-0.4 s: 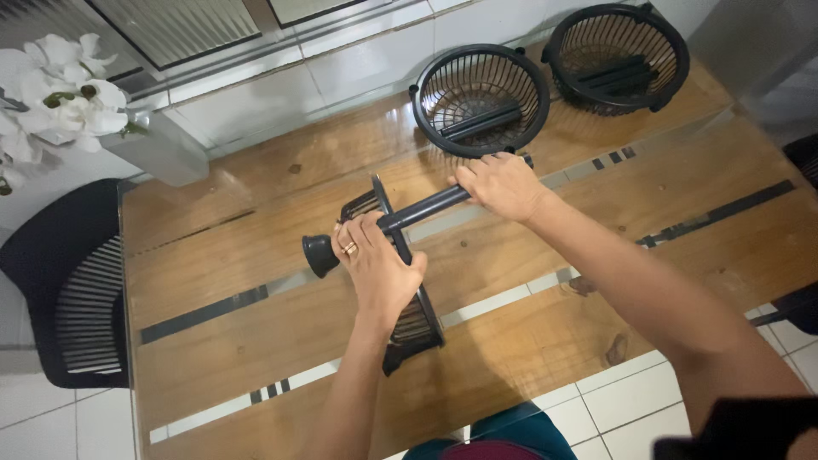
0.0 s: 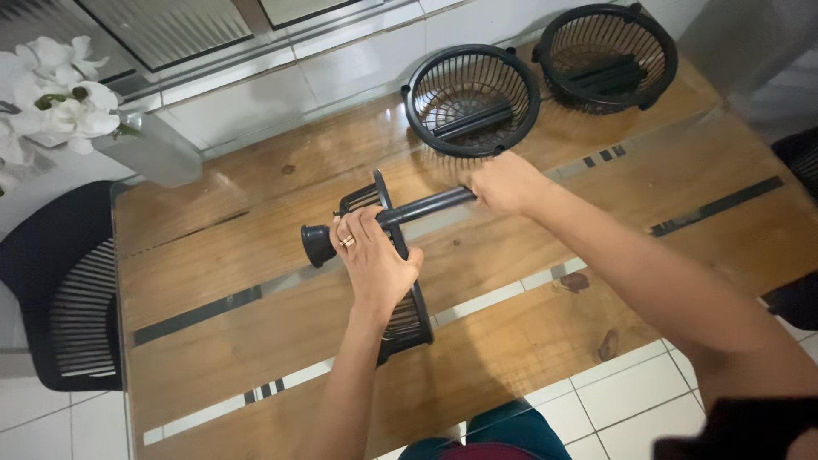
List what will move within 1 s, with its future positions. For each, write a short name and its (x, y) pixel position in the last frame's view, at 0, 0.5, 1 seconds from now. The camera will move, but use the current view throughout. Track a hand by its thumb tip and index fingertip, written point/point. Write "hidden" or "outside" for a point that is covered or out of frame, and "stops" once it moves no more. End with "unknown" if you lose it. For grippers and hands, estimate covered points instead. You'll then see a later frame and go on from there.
black plastic basket with feet: (394, 281) (399, 265) (387, 251)
black plastic tube: (455, 197) (486, 192) (469, 224)
left hand: (410, 248)/(378, 210) (373, 266)/(336, 243) (334, 292)/(309, 279)
right hand: (478, 194)/(478, 188) (488, 199)/(501, 183) (477, 238)/(478, 219)

